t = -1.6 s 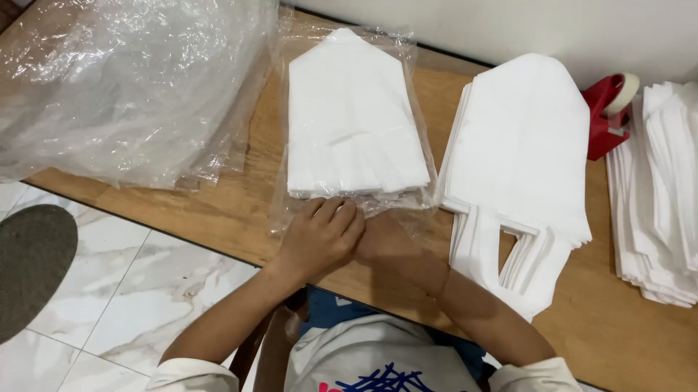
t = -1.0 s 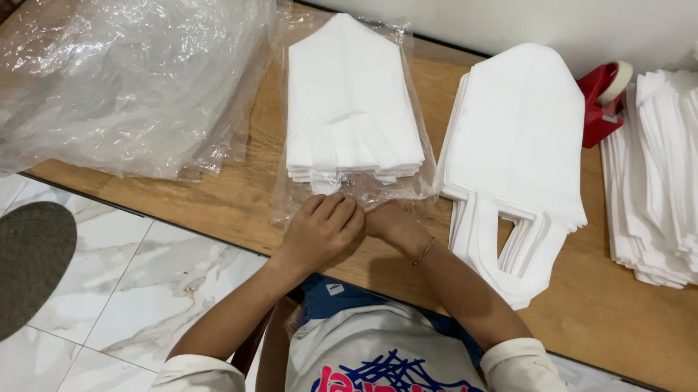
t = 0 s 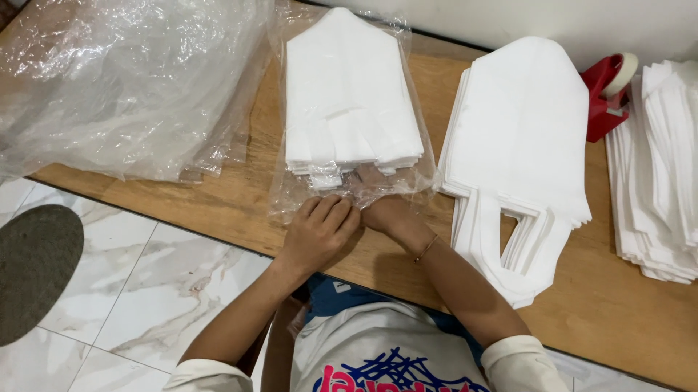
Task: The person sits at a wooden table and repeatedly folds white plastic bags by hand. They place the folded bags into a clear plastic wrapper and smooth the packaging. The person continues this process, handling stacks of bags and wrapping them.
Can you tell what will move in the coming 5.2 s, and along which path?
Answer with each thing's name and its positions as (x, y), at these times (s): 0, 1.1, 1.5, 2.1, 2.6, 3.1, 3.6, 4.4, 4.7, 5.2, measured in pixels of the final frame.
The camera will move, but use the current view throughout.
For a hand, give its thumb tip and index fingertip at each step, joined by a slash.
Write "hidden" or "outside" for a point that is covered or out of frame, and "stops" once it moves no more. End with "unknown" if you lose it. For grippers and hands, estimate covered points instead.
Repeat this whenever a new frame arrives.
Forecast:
white bag with handles: (520, 133) (520, 133) (520, 133) (520, 133) (523, 138) (535, 130) (546, 123) (616, 125) (519, 156) (505, 154)
left hand: (357, 214)/(357, 211) (353, 195)/(354, 194) (378, 212)/(380, 205) (503, 253)/(517, 185) (465, 223)/(504, 202) (490, 198)/(532, 196) (515, 162)/(568, 169) (572, 172)/(562, 157) (561, 246)/(529, 207) (507, 214)/(489, 176)
right hand: (352, 215)/(371, 215) (332, 193)/(330, 148) (420, 265)/(415, 227) (550, 226)/(557, 205) (573, 242)/(558, 228) (590, 267)/(607, 224) (633, 251)/(664, 207) outside (592, 212)/(596, 209) (656, 242)/(662, 246)

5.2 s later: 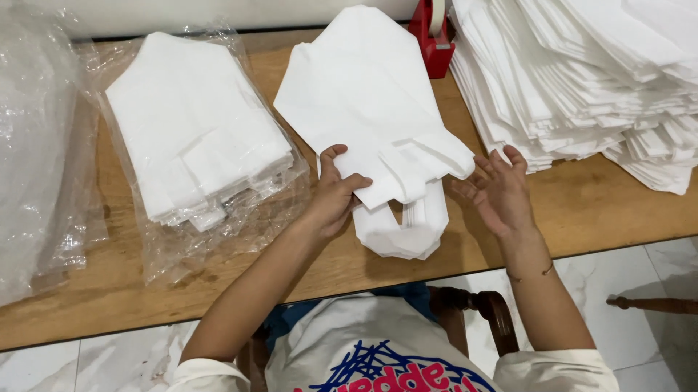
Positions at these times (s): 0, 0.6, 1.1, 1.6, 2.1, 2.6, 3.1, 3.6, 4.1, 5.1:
white bag with handles: (365, 120) (381, 132) (382, 120) (377, 103) (362, 109) (361, 104) (362, 116) (375, 127) (382, 230) (407, 166)
left hand: (370, 180)/(346, 150) (363, 176)/(338, 152) (369, 197)/(335, 158) (380, 190)/(374, 156) (401, 208)/(382, 157) (341, 233)/(340, 191) (229, 192)/(188, 158) (234, 188)/(207, 151) (364, 214)/(384, 176) (375, 118)/(371, 102)
right hand: (497, 150)/(507, 150) (448, 186)/(472, 148) (442, 182)/(470, 145) (406, 202)/(438, 141) (390, 202)/(395, 167) (435, 179)/(444, 157) (495, 172)/(516, 152) (508, 167)/(522, 138) (482, 134)/(486, 101) (383, 196)/(400, 117)

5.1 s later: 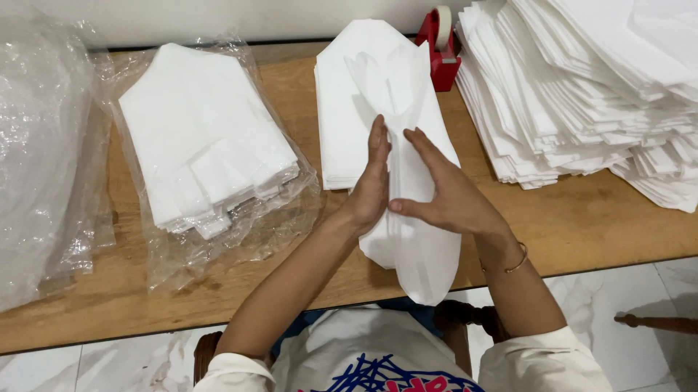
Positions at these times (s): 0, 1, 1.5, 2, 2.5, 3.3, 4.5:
clear plastic wrapper filled with white bags: (205, 147) (195, 147) (181, 148) (175, 145) (185, 154) (185, 154) (176, 162)
white bag with handles: (412, 180) (368, 240) (311, 268) (296, 263) (377, 218) (345, 146) (332, 227)
left hand: (381, 135)/(378, 117) (202, 237)/(240, 210) (160, 183)/(208, 143) (166, 197)/(197, 165) (275, 285)/(280, 183) (315, 148)/(302, 127) (181, 202)/(203, 176)
right hand: (389, 210)/(407, 132) (407, 253)/(378, 207) (364, 307)/(319, 267) (344, 287)/(292, 256) (431, 194)/(393, 199) (372, 118)/(348, 132) (435, 308)/(403, 272)

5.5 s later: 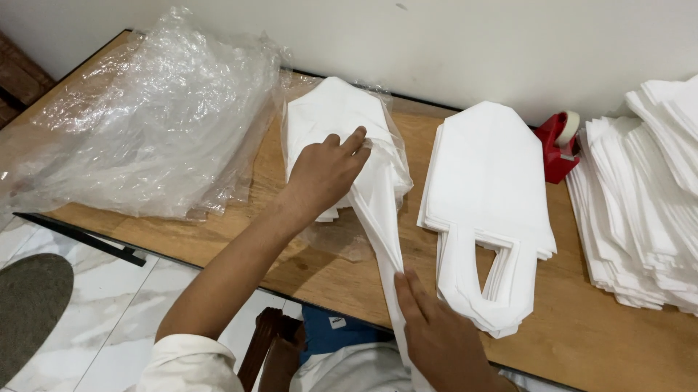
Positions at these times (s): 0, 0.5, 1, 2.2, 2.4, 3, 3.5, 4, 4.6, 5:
white bag with handles: (387, 240) (348, 145) (345, 138) (344, 144) (345, 143) (346, 142) (339, 141) (333, 142) (341, 142) (342, 142)
left hand: (339, 160)/(359, 147) (353, 183)/(369, 170) (374, 202)/(375, 185) (367, 215)/(368, 211) (372, 225)/(376, 216) (289, 232)/(283, 208) (268, 222)/(272, 208) (290, 227)/(270, 198) (278, 239)/(283, 206) (239, 167)/(249, 161)
right hand: (415, 317)/(401, 278) (356, 188)/(357, 185) (348, 203)/(350, 151) (350, 224)/(337, 193) (345, 206)/(329, 181) (414, 220)/(433, 185) (382, 205)/(401, 181) (401, 195)/(399, 182) (410, 206)/(416, 181) (457, 133)/(448, 125)

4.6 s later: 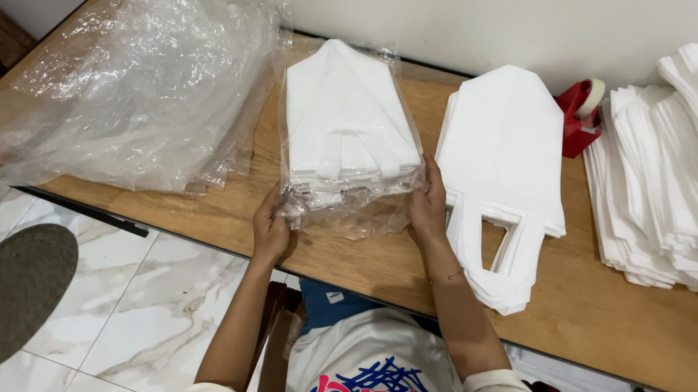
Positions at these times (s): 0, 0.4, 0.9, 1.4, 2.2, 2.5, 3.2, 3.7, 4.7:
white bag with handles: (505, 147) (505, 147) (505, 147) (505, 147) (505, 147) (505, 147) (505, 147) (512, 141) (515, 135)
left hand: (281, 215)/(285, 181) (238, 139)/(248, 132) (281, 82)/(286, 84) (283, 83)/(280, 90) (357, 166)/(362, 165) (360, 147)/(368, 144) (480, 221)/(493, 198) (488, 177)/(468, 166) (485, 176)/(482, 162)
right hand: (420, 182)/(427, 155) (475, 103)/(466, 94) (385, 86)/(384, 89) (386, 75)/(388, 79) (367, 211)/(366, 188) (365, 208)/(366, 189) (534, 204)/(544, 181) (557, 191)/(561, 185) (576, 213)/(579, 187)

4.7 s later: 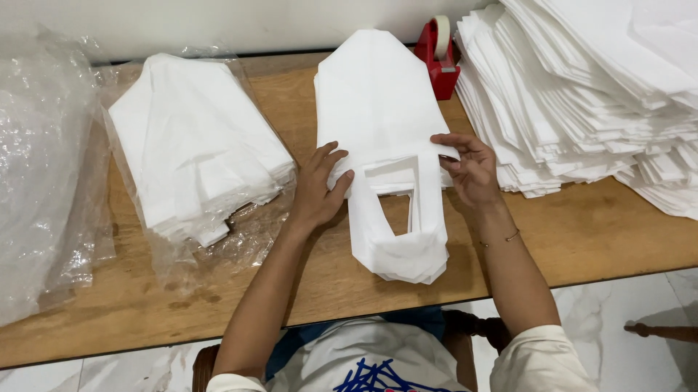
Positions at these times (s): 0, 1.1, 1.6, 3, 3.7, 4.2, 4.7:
white bag with handles: (377, 103) (378, 103) (377, 104) (373, 119) (373, 132) (364, 121) (355, 119)
left hand: (350, 166)/(345, 150) (366, 145)/(370, 140) (371, 144)/(371, 144) (400, 189)/(417, 169) (393, 204)/(405, 196) (388, 190)/(400, 179) (402, 182)/(411, 162)
right hand: (453, 164)/(446, 137) (434, 159)/(448, 153) (439, 155)/(450, 157) (435, 163)/(440, 152) (453, 148)/(484, 125) (431, 172)/(434, 144) (410, 179)/(407, 160)

